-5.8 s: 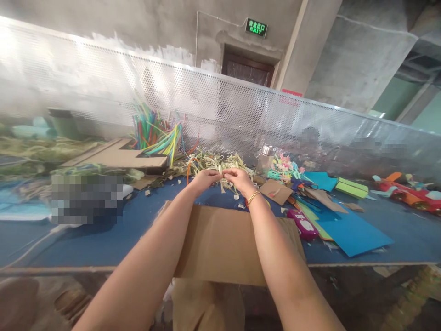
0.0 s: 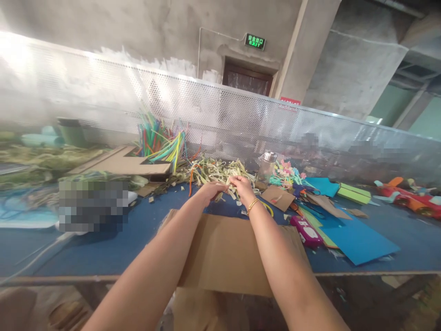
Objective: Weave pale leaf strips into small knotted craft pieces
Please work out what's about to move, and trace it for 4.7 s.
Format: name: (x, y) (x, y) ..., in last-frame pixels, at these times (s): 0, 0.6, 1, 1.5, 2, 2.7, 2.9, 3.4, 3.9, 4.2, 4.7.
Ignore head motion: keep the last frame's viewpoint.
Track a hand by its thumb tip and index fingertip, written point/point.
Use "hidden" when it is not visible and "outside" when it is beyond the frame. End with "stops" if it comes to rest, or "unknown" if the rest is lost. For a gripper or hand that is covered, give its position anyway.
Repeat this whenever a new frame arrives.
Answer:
knotted pale leaf strip piece: (230, 189) (228, 191) (231, 192) (229, 188) (231, 190) (227, 187) (222, 185) (224, 186) (227, 191) (230, 192) (233, 189)

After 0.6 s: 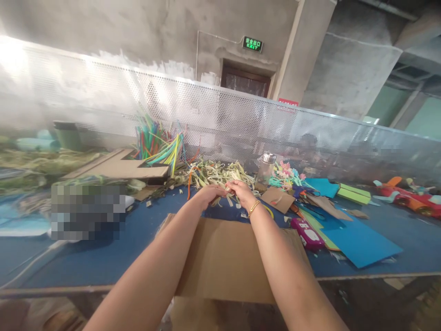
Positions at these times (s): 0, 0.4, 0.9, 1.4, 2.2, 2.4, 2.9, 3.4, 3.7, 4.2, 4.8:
knotted pale leaf strip piece: (228, 194) (231, 194) (230, 190) (231, 192) (227, 189) (222, 188) (224, 188) (227, 193) (230, 195) (233, 191) (237, 192)
right hand: (226, 182)/(227, 187) (228, 181)/(228, 185) (232, 177)/(232, 183) (231, 180)/(232, 182) (232, 176)/(230, 180) (224, 183)/(224, 185) (225, 185)/(226, 189) (224, 186)/(225, 188) (227, 183)/(227, 185) (233, 178)/(233, 182) (237, 174)/(237, 181)

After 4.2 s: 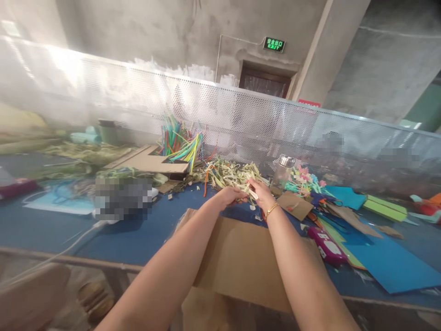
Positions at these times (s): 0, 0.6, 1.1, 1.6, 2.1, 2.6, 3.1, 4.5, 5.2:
knotted pale leaf strip piece: (249, 192) (252, 193) (248, 192) (238, 194) (247, 192) (245, 192) (244, 196) (239, 196) (235, 201)
right hand: (250, 179)/(248, 183) (254, 176)/(253, 182) (255, 178)/(257, 180) (239, 188)/(242, 190) (246, 179)/(248, 182) (244, 182)/(246, 185) (243, 182)/(246, 183) (246, 182)/(249, 182) (257, 181)/(256, 180)

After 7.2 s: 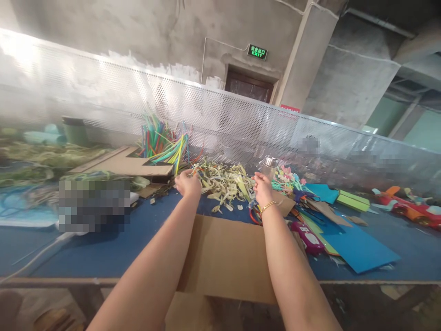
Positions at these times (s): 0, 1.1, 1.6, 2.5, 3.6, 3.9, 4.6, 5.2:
left hand: (201, 175)/(195, 169) (212, 174)/(213, 181) (231, 181)/(231, 182) (195, 174)/(195, 176) (232, 181)/(232, 182) (219, 179)/(217, 183) (204, 169)/(205, 171) (218, 185)/(218, 187)
right hand: (254, 176)/(256, 175) (239, 181)/(240, 180) (231, 183)/(230, 184) (246, 177)/(245, 179) (231, 179)/(231, 181) (241, 176)/(240, 179) (248, 177)/(245, 181) (254, 174)/(251, 175)

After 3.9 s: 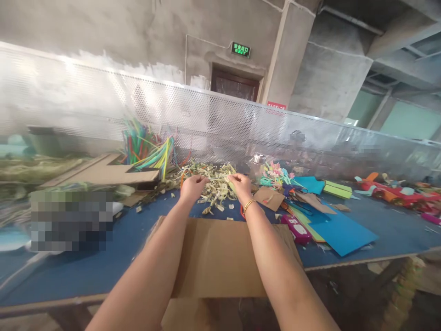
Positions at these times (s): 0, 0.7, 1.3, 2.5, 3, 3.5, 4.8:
long pale green leaf: (231, 181) (231, 181) (231, 181) (231, 181) (231, 181) hidden (209, 187)
left hand: (207, 180)/(206, 185) (190, 172)/(192, 173) (206, 186)/(207, 189) (218, 191)/(216, 195) (223, 195)/(221, 202) (199, 190)/(199, 185) (212, 179)/(208, 184)
right hand: (229, 176)/(229, 178) (237, 177)/(235, 181) (242, 172)/(240, 174) (214, 176)/(216, 181) (235, 184)/(234, 186) (220, 184)/(221, 186) (210, 181)/(212, 186)

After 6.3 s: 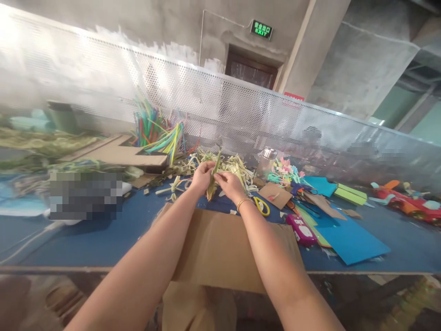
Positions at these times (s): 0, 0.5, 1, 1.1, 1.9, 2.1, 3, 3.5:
long pale green leaf: (214, 177) (222, 177) (228, 174) (228, 165) (225, 162) (210, 162) (225, 156) (228, 165)
left hand: (216, 169)/(216, 165) (219, 172)/(221, 175) (225, 182)/(220, 184) (226, 180)/(221, 183) (217, 172)/(215, 177) (207, 170)/(207, 172) (217, 170)/(216, 173) (218, 171)/(215, 174)
right hand: (214, 175)/(213, 177) (226, 171)/(225, 178) unknown

